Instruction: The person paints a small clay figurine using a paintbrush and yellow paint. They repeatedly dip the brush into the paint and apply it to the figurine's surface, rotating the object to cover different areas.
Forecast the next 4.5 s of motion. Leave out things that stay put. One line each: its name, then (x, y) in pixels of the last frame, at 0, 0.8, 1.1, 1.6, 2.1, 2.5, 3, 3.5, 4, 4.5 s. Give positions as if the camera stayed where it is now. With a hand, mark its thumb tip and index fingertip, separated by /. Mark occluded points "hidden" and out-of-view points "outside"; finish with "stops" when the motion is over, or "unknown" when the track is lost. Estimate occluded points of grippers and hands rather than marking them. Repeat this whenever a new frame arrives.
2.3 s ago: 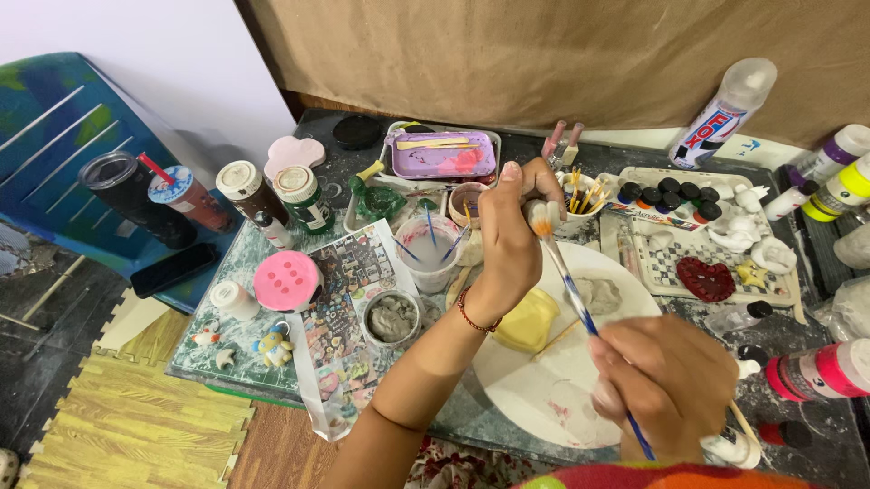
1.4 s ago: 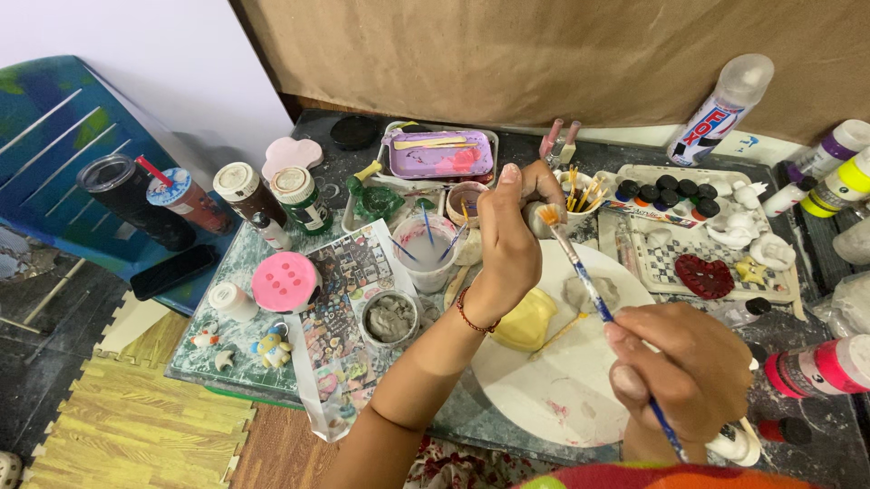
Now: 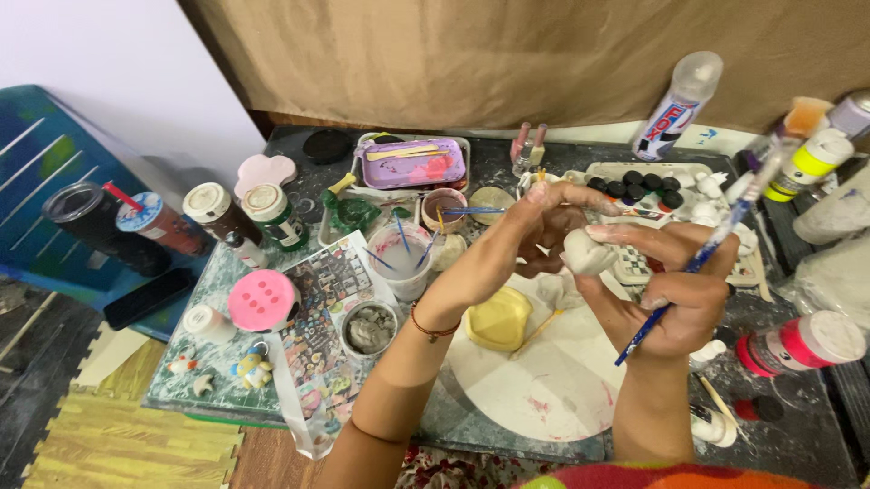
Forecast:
small grey clay figurine: (587, 251) (608, 216) (611, 207) (600, 190) (600, 181) (595, 179) (588, 175) (588, 173) (586, 172) (593, 182)
blue paintbrush with orange bristles: (701, 255) (798, 254) (803, 276) (759, 280) (775, 281) (773, 270) (662, 321) (716, 314) (679, 331) (734, 309)
left hand: (543, 182)/(608, 211) (601, 238)/(622, 195) (599, 223)/(631, 185) (587, 211)/(603, 172) (576, 197)/(607, 177) (559, 179)/(613, 183) (561, 194)/(595, 173) (552, 186)/(582, 186) (558, 187)/(594, 172) (571, 207)/(588, 183)
right hand: (575, 263)/(646, 308) (674, 256)/(775, 242) outside/(813, 259) (778, 265)/(793, 270) (795, 262)/(799, 271) (793, 253)/(792, 265) (656, 310)/(692, 308) (732, 266)/(752, 264) (688, 324)/(724, 322) (751, 294)/(756, 293)

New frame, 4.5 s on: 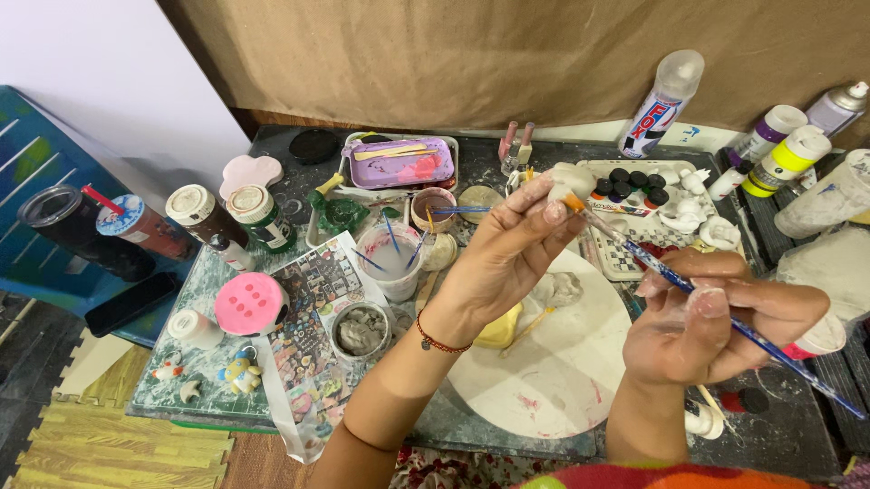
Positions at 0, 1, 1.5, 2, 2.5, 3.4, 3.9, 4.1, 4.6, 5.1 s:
small grey clay figurine: (571, 183) (578, 191) (559, 179) (578, 180) (568, 171) (534, 260) (515, 302) (508, 315) (494, 344) (490, 344)
blue paintbrush with orange bristles: (710, 304) (729, 296) (736, 293) (709, 320) (657, 324) (761, 366) (657, 405) (642, 407) (637, 404) (629, 402)
left hand: (550, 208)/(566, 184) (544, 204)/(592, 203) (523, 184)/(585, 171) (539, 190)/(600, 180) (538, 189)/(578, 162) (524, 288)/(531, 230) (479, 362)/(508, 315) (475, 356)/(514, 319) (487, 366)/(501, 334) (484, 362)/(497, 342)
right hand: (724, 289)/(730, 288) (757, 288)/(758, 285) (760, 293)/(771, 293) (711, 307)/(763, 297) (650, 316)/(635, 288) (825, 404)/(768, 381) (659, 401)/(660, 398) (645, 400)/(645, 398) (640, 396)/(640, 394) (630, 390)/(632, 394)

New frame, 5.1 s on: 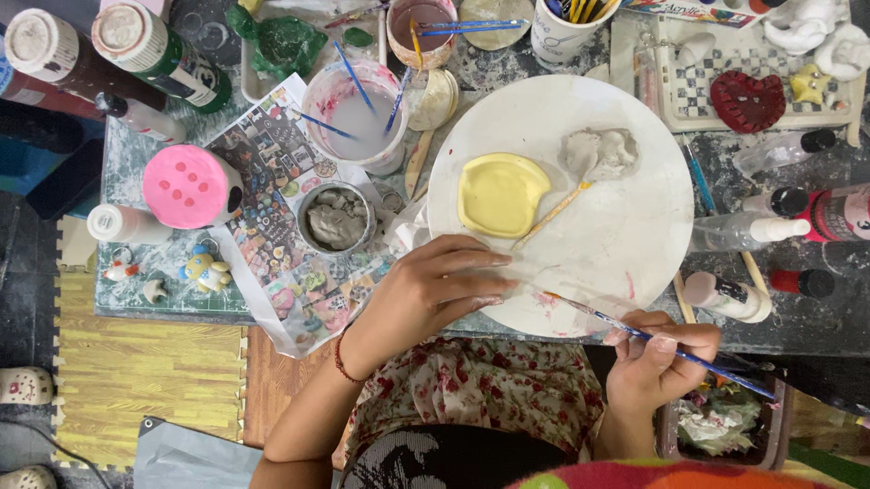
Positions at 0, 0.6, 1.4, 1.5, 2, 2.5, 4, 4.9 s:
small grey clay figurine: (500, 285) (498, 288) (483, 280) (482, 282) (480, 286) (476, 286) (465, 282) (479, 284)
blue paintbrush with orange bristles: (659, 344) (650, 341) (621, 357) (621, 358) (615, 366) (605, 358) (553, 366) (586, 373)
left hand: (492, 306)/(510, 285) (491, 306)/(508, 275) (479, 300)/(494, 255) (480, 301)/(495, 256) (479, 303)/(496, 270) (474, 300)/(490, 273) (474, 291)/(493, 269) (471, 298)/(484, 270)
right hand: (664, 335)/(663, 333) (656, 333)/(654, 331) (632, 351)/(624, 353) (630, 352)/(624, 355) (623, 359)/(616, 362) (592, 342)/(608, 346) (539, 351)/(560, 360) (578, 361)/(601, 363)

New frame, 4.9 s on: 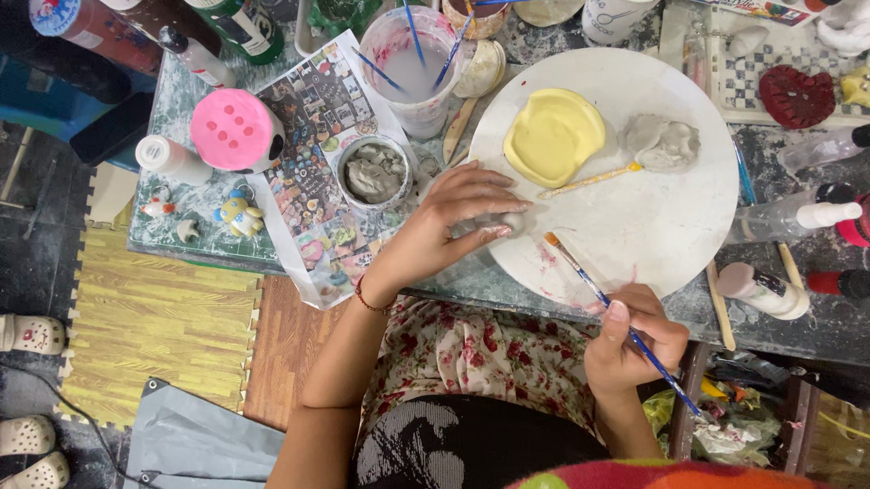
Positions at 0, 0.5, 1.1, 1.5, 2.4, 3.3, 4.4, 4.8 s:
small grey clay figurine: (513, 223) (513, 223) (507, 220) (535, 259) (548, 260) (545, 270) (510, 241) (507, 237)
blue paintbrush with orange bristles: (623, 323) (633, 314) (635, 319) (661, 287) (699, 341) (661, 371) (682, 329) (674, 318)
left hand: (502, 238)/(519, 208) (501, 243)/(524, 207) (498, 238)/(518, 204) (518, 276)/(534, 241) (532, 278)/(547, 239) (534, 296)/(545, 263) (497, 260)/(522, 226) (499, 256)/(517, 223)
right hand: (616, 310)/(640, 313) (619, 294)/(639, 305) (621, 301)/(642, 306) (587, 297)/(640, 294) (716, 367)/(701, 329) (687, 390)/(673, 358) (714, 331)/(694, 317) (694, 319)/(680, 306)

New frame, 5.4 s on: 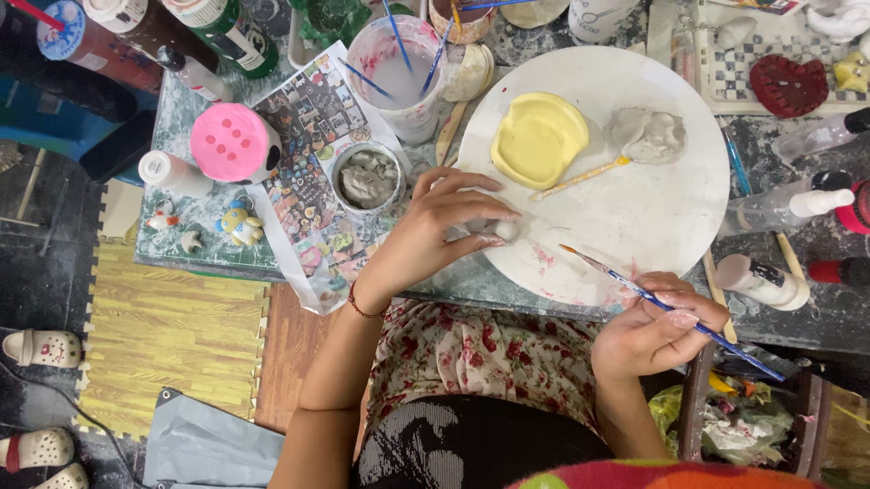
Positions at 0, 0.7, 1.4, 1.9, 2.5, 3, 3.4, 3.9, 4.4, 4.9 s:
small grey clay figurine: (506, 230) (503, 226) (528, 251) (534, 264) (497, 227) (502, 230) (506, 231) (506, 231) (506, 231) hidden
blue paintbrush with orange bristles: (672, 311) (673, 312) (657, 318) (651, 310) (685, 295) (669, 294) (666, 252) (634, 233) stops
left hand: (493, 250)/(509, 216) (496, 250)/(508, 216) (521, 273)/(517, 240) (521, 282)/(518, 251) (489, 248)/(502, 212) (497, 252)/(510, 215) (487, 239)/(497, 203) (530, 188)/(531, 141) (544, 176)/(556, 125) (560, 179)/(582, 140)
right hand: (699, 305)/(683, 288) (694, 309)/(679, 296) (653, 321)/(666, 308) (653, 315)/(666, 305) (679, 293)/(694, 290) (657, 288)/(673, 282) (650, 265)/(663, 235) (648, 201)/(678, 155) (662, 158)/(675, 143) (662, 157)/(668, 145)

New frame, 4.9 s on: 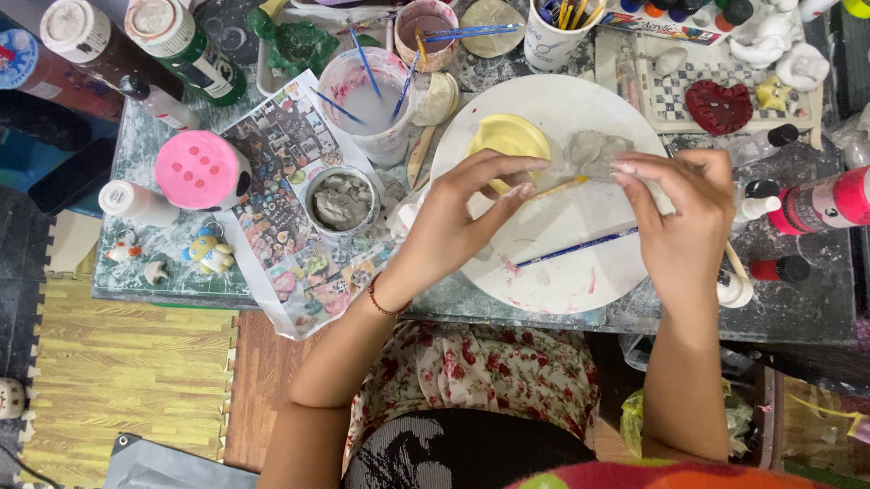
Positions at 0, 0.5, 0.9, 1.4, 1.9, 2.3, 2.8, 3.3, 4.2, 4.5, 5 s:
tiny pinch of grey clay: (616, 168) (570, 212) (561, 248) (581, 233) (565, 248) (565, 243) (559, 232) (560, 242) (552, 254) (554, 243) (547, 246)
left hand: (526, 198)/(543, 162) (562, 229)/(574, 220) (547, 263)/(559, 249) (548, 257)/(569, 228) (547, 264)/(564, 250) (532, 252)/(547, 243) (528, 252)/(539, 241) (530, 251)/(541, 242) (530, 282)/(542, 254) (523, 252)/(536, 239) (514, 234)/(526, 226)
right hand: (614, 176)/(617, 165) (574, 228)/(578, 206) (554, 263)/(572, 249) (577, 261)/(594, 251) (556, 258)/(583, 255) (562, 244)/(584, 250) (563, 238)/(577, 241) (568, 241)/(580, 244) (544, 260)/(565, 256) (560, 256)/(581, 257) (541, 255)/(570, 255)

